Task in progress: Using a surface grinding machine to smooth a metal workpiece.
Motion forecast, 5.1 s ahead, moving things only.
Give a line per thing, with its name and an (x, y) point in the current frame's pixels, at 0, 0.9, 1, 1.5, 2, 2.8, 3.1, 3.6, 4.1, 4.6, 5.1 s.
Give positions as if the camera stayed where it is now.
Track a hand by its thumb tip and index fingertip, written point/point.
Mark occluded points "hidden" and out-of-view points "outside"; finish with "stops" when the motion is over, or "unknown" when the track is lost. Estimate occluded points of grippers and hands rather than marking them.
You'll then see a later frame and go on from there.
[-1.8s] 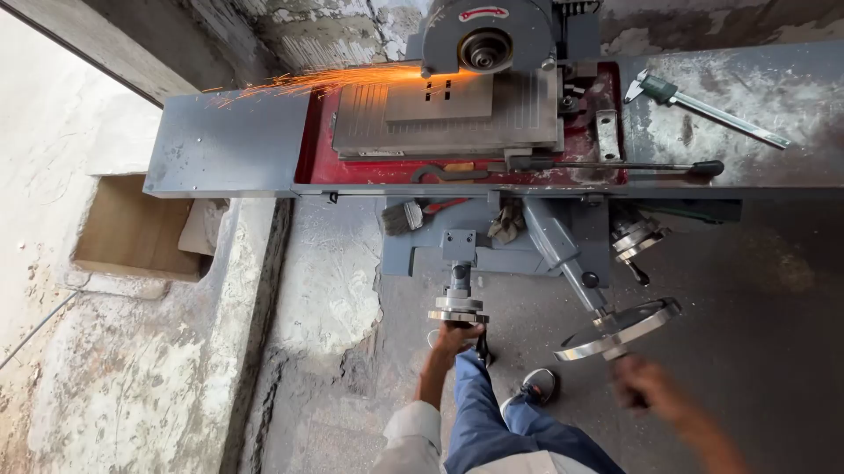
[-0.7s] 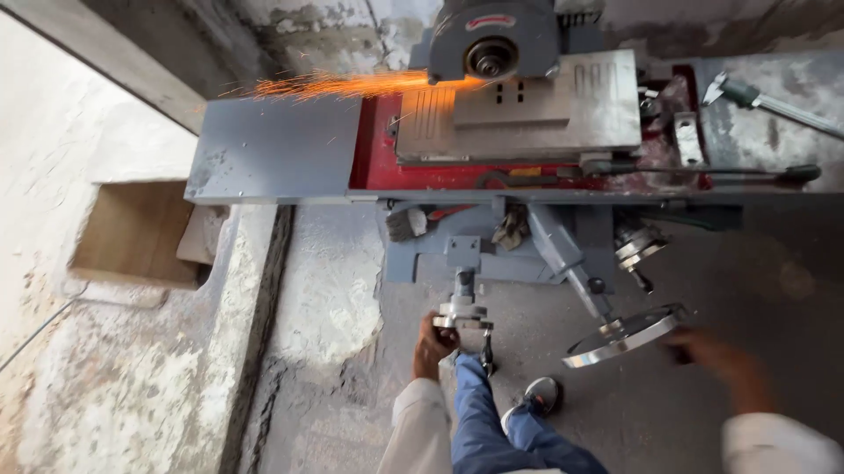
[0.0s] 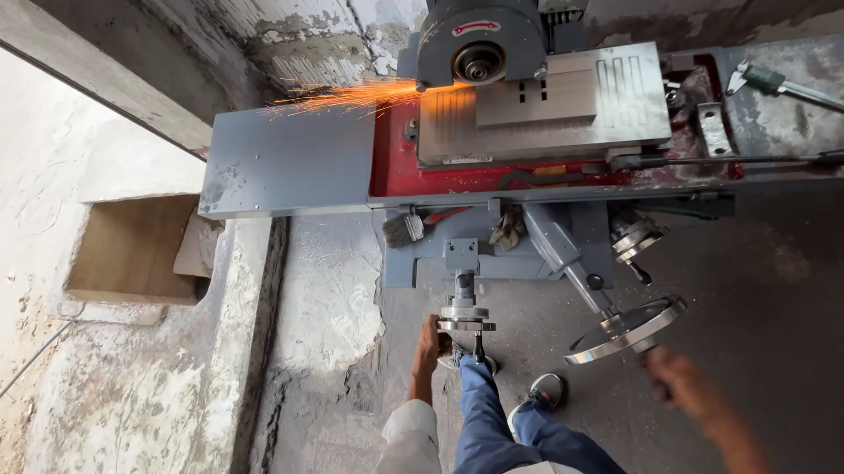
left hand: (430, 313)/(443, 322) (444, 319)/(446, 329) (441, 319)/(444, 329) (436, 317)/(443, 326) (441, 317)/(443, 327) (440, 313)/(445, 304) (434, 313)/(433, 314) (448, 323)/(454, 319) (455, 326)/(451, 316) (463, 326)/(439, 315) (436, 308)/(468, 339)
right hand: (654, 348)/(648, 377) (674, 335)/(670, 333) (689, 322)/(687, 347) (632, 368)/(629, 382) (591, 371)/(580, 379) (695, 308)/(685, 334) (590, 365)/(580, 386) (604, 371)/(594, 393) (625, 360)/(618, 386) (689, 321)/(689, 338) (699, 316)/(703, 343)

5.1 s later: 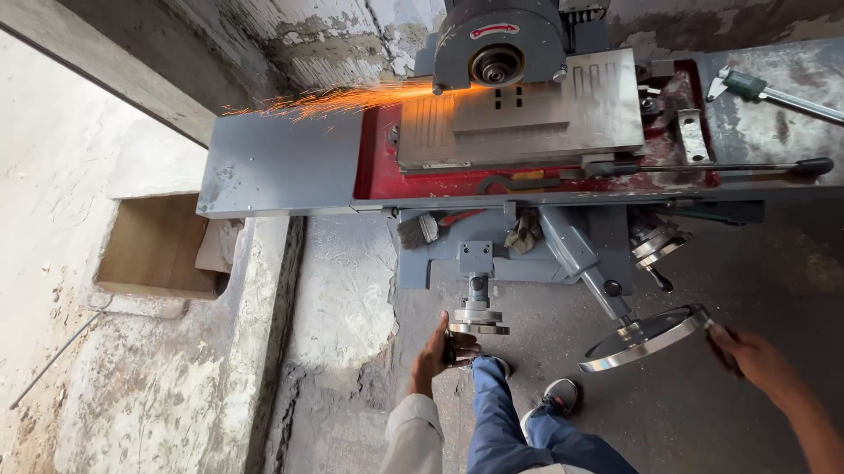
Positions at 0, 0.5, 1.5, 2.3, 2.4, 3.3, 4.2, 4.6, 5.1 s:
large chrome handwheel with crank handle: (644, 338) (646, 338) (648, 343) (636, 334) (634, 335) (628, 326) stops
small chrome handwheel with black handle: (479, 327) (479, 325) (483, 329) (473, 323) (473, 324) (467, 313) stops
left hand: (442, 310)/(474, 342) (463, 317)/(474, 328) (465, 318)/(469, 333) (474, 316)/(475, 327) (466, 314)/(474, 328) (456, 306)/(479, 319) (486, 311)/(484, 320) (489, 310)/(487, 319) (506, 312)/(473, 314)
right hand: (712, 325)/(716, 353) (711, 331)/(703, 366) (597, 373)/(594, 399) (654, 355)/(650, 377) (701, 327)/(698, 330) (618, 353)/(610, 383) (685, 324)/(678, 350) (674, 319)/(679, 319) (592, 364)/(591, 388)

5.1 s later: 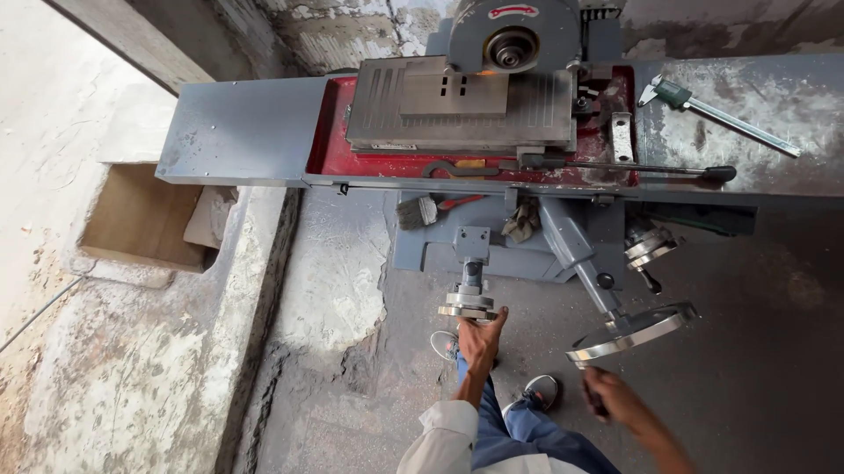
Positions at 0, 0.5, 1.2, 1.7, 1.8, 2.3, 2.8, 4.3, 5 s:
left hand: (505, 313)/(472, 312) (495, 331)/(483, 317) (492, 329)/(483, 320) (488, 330)/(471, 318) (471, 332)/(463, 329) (447, 304)/(452, 315) (446, 303)/(453, 304) (446, 301)/(456, 307) (449, 306)/(465, 327)
right hand: (588, 370)/(586, 394) (580, 367)/(567, 383) (688, 339)/(660, 357) (581, 365)/(578, 381) (617, 350)/(621, 356) (611, 353)/(615, 366) (584, 367)/(584, 386) (708, 325)/(707, 355) (701, 338)/(696, 360)

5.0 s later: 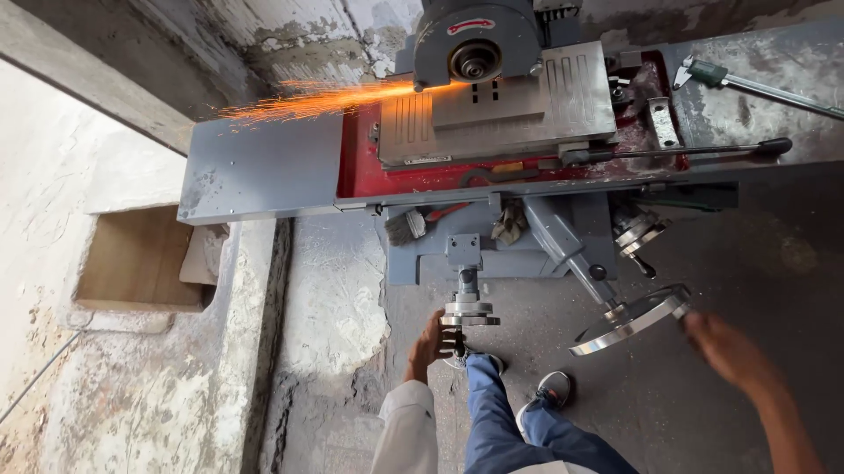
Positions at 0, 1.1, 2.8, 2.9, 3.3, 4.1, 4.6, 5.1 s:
left hand: (441, 309)/(460, 328) (413, 317)/(417, 320) (412, 328)/(421, 314) (414, 324)/(412, 308) (441, 306)/(471, 321) (443, 317)/(436, 324) (459, 311)/(483, 324) (459, 309)/(481, 320)
right hand: (686, 314)/(684, 337) (687, 318)/(693, 311) (642, 326)/(647, 331) (682, 313)/(680, 322) (628, 333)/(634, 333) (662, 330)/(663, 329) (652, 341)/(655, 356) (624, 340)/(617, 355)

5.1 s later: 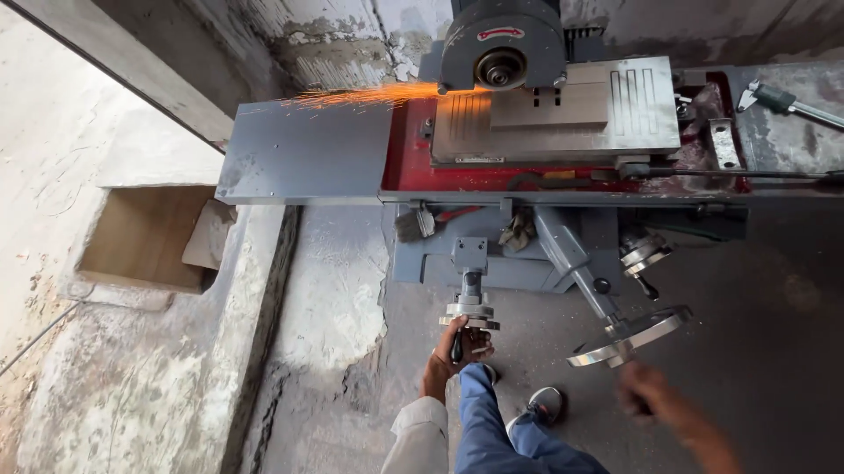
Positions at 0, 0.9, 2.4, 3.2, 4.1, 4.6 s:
left hand: (466, 314)/(486, 327) (491, 321)/(488, 327) (491, 332)/(482, 325) (491, 331)/(475, 322) (447, 319)/(446, 329) (441, 321)/(446, 321)
right hand: (629, 359)/(621, 373) (664, 346)/(659, 371) (653, 353)/(651, 364) (679, 341)/(672, 367) (622, 358)/(619, 360) (578, 384)/(572, 399)

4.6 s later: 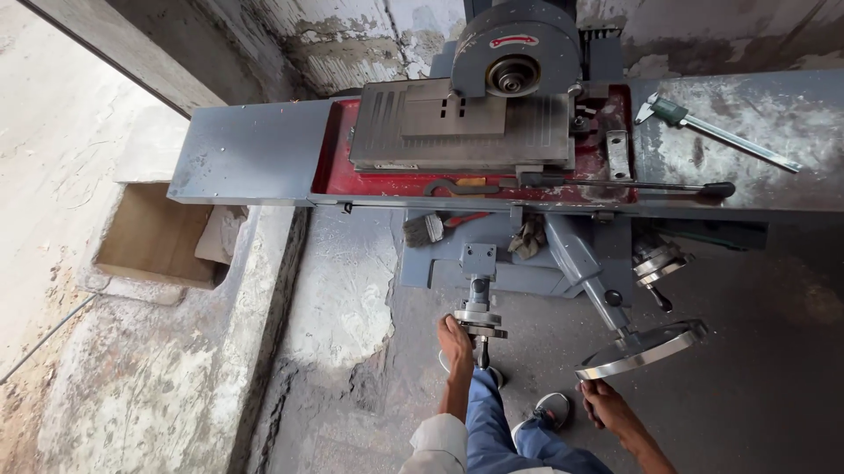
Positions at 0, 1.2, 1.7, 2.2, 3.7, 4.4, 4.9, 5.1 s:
left hand: (447, 316)/(452, 316) (454, 315)/(454, 324) (453, 313)/(455, 323) (453, 316)/(472, 321) (450, 317)/(455, 318) (489, 319)/(446, 308) (443, 316)/(445, 311) (444, 302)/(477, 332)
right hand: (583, 381)/(576, 396) (624, 374)/(609, 396) (614, 377)/(603, 394) (635, 372)/(630, 382) (684, 353)/(685, 368) (706, 324)/(700, 355) (686, 336)/(684, 340) (635, 366)/(626, 387)

